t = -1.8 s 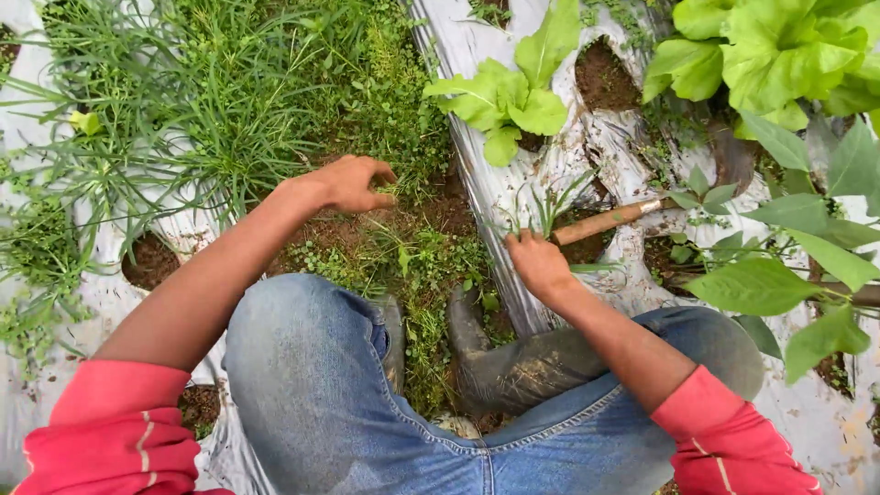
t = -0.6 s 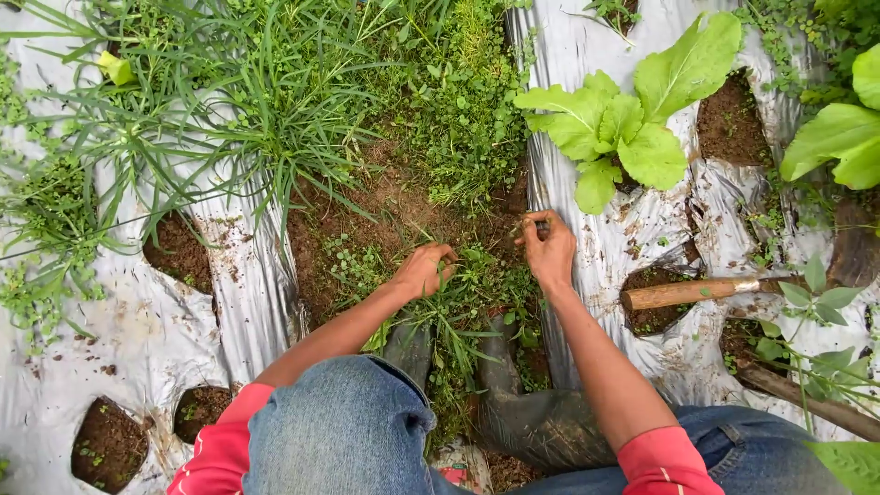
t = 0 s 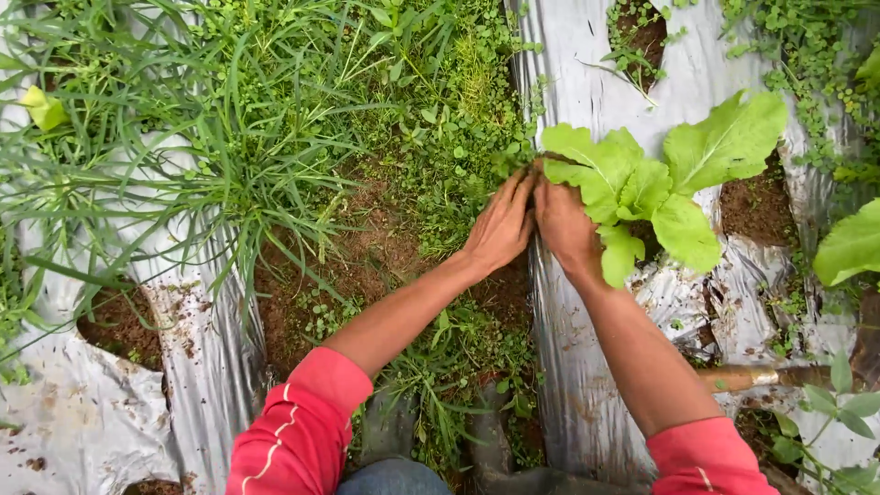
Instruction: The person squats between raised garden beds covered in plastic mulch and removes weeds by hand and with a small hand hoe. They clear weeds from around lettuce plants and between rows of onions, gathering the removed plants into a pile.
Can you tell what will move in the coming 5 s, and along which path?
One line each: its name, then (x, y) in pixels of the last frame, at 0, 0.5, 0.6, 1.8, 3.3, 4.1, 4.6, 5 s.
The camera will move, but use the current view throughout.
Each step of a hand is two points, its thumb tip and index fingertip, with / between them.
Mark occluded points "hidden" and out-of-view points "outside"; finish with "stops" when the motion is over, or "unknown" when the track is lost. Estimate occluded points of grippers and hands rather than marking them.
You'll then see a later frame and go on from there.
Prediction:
left hand: (527, 211)/(535, 179) (501, 216)/(508, 205) (511, 254)/(510, 243) (494, 169)/(513, 136) (495, 268)/(488, 236) (455, 308)/(458, 260) (445, 240)/(464, 235) (424, 266)/(440, 251)
right hand: (536, 186)/(546, 196) (536, 201)/(520, 169) (534, 194)/(517, 166) (540, 186)/(534, 172) (538, 181)/(533, 172) (531, 183)/(526, 168) (535, 183)/(532, 172) (548, 193)/(547, 182)

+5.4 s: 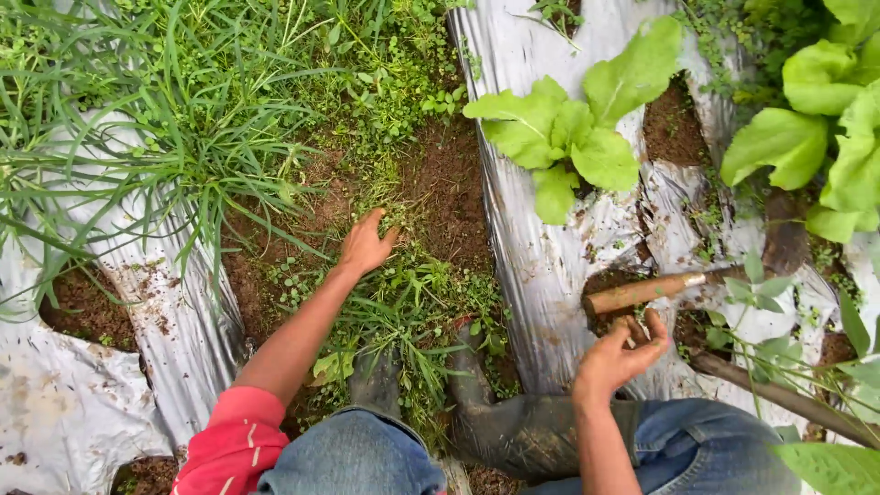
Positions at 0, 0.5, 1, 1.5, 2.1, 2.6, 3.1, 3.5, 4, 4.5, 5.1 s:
curved hand hoe with wooden handle: (694, 279) (716, 290) (499, 268) (478, 277) (426, 232) (403, 230) (411, 246) (414, 251) (439, 242) (407, 259) (398, 182)
left hand: (397, 228)/(383, 210) (437, 228)/(414, 187) (416, 227)/(412, 218) (408, 253)/(410, 250) (330, 294)/(324, 273) (342, 300)/(324, 278) (341, 298)/(328, 277) (345, 301)/(332, 277) (371, 262)/(366, 243) (345, 280)/(335, 263) (350, 279)/(340, 261)
right hand: (621, 323)/(639, 311) (673, 287)/(698, 299) (478, 297)/(490, 286) (454, 310)/(472, 294) (402, 254)/(416, 247) (386, 246)/(388, 247) (394, 268)/(394, 266) (400, 284)/(400, 280) (414, 272)/(413, 263) (397, 290)/(398, 289) (385, 211)/(386, 205)

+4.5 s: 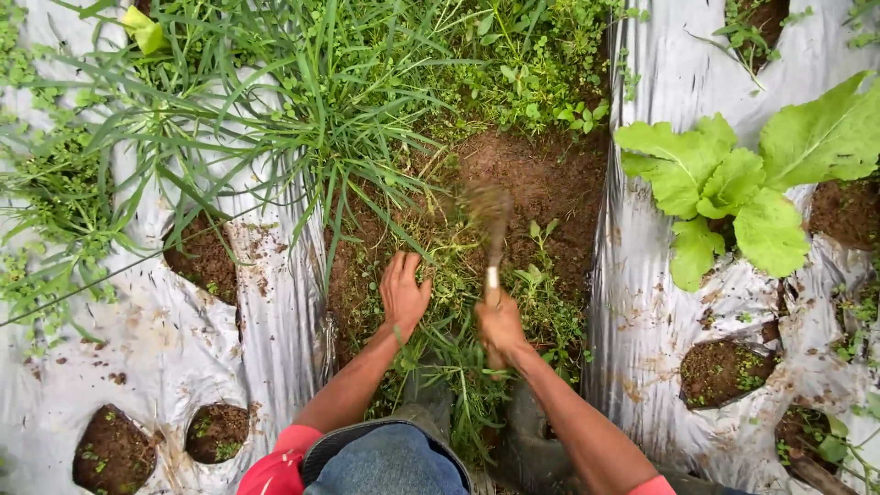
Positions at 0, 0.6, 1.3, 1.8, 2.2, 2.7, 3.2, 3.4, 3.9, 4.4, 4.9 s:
curved hand hoe with wooden handle: (492, 275) (504, 193) (508, 129) (477, 186) (534, 155) (492, 198) (478, 266) (492, 244) (479, 200) (512, 235) (526, 214)
left hand: (426, 281)/(420, 262) (430, 281)/(425, 260) (429, 284)/(428, 264) (428, 285)/(426, 264) (429, 288)/(428, 264) (428, 286)/(427, 263) (433, 264)/(439, 221) (424, 250)/(411, 233) (419, 272)/(417, 259) (427, 296)/(428, 282) (429, 301)/(431, 286)
right hand: (479, 308)/(479, 306) (487, 223)/(489, 217) (485, 167)/(486, 161) (475, 222)/(472, 211) (504, 198)/(504, 186) (493, 220)/(492, 215) (486, 301)/(485, 284) (490, 278)/(492, 262) (476, 236)/(474, 227) (504, 276)/(503, 261) (506, 249)/(502, 246)

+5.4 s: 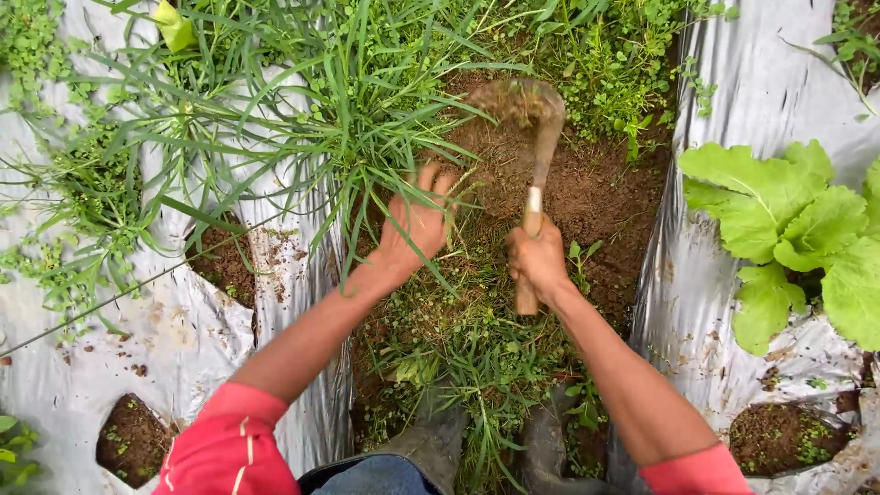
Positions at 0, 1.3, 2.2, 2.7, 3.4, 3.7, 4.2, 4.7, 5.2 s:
curved hand hoe with wooden handle: (535, 198) (524, 241) (518, 241) (516, 244) (432, 239) (417, 241) (416, 231) (417, 250) (467, 240)
large long-bladed grass clump with roots: (362, 140) (362, 140) (362, 140) (362, 140) (349, 140) (349, 144) (357, 143) (362, 153) (435, 215)
left hand: (446, 209)/(446, 188) (460, 240)/(453, 255) (393, 202)/(409, 182) (422, 248)/(431, 251) (359, 194)/(353, 215) (356, 195)/(359, 219) (360, 199)/(365, 221) (365, 205)/(371, 225) (440, 269)/(435, 291)
right hand: (511, 237)/(510, 226) (503, 271)/(503, 260) (496, 270)/(499, 261) (492, 275)/(492, 265) (417, 274)/(419, 267) (405, 275)/(407, 269) (403, 272)/(403, 264) (407, 285)/(410, 278) (447, 279)/(448, 279)

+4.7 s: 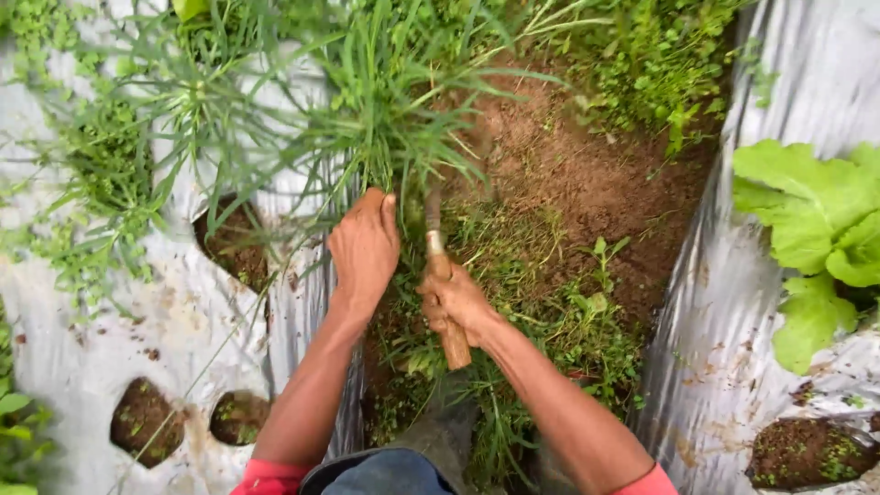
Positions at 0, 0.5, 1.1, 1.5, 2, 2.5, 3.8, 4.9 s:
curved hand hoe with wooden handle: (435, 242) (487, 235) (593, 331) (579, 332) (481, 230) (439, 238) (647, 273) (647, 273)
large long-bladed grass clump with roots: (381, 135) (454, 204) (539, 285) (465, 288) (465, 288) (465, 288) (511, 280) outside
left hand: (383, 193)/(388, 214) (459, 263)/(452, 285) (514, 382)/(508, 348) (383, 230)/(378, 197) (369, 121)/(369, 122) (351, 162)/(385, 140) (486, 307)/(470, 264) outside
right hand: (423, 278)/(428, 272) (465, 273)/(467, 273) (549, 343)/(565, 328) (538, 348)/(549, 326) (452, 269)/(454, 260) (420, 277)/(423, 277) (524, 310)/(539, 298) outside/(686, 443)

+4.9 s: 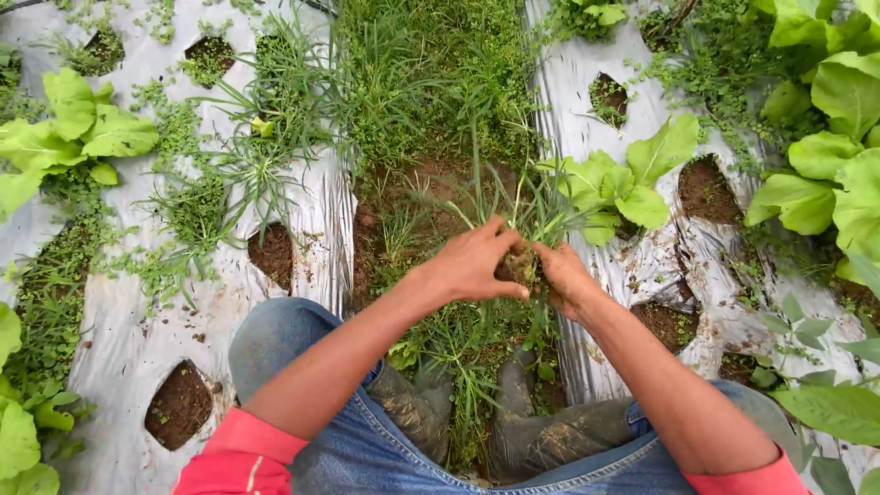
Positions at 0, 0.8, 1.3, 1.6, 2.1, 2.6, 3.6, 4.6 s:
large long-bladed grass clump with roots: (525, 241) (467, 204) (484, 218) (485, 223) (491, 210) (496, 211) (490, 199) (490, 213)
left hand: (525, 300)/(517, 249) (457, 232)/(473, 199) (468, 246)/(488, 210) (466, 245)/(489, 219) (474, 233)/(486, 211) (493, 230)/(497, 224) (490, 235)/(491, 219) (463, 227)/(485, 216)
right hand: (516, 241)/(537, 248) (492, 233)/(499, 216) (491, 256)/(488, 217) (493, 259)/(485, 227) (501, 249)/(493, 220) (512, 264)/(506, 240) (545, 231)/(537, 221) (543, 235)/(550, 202)

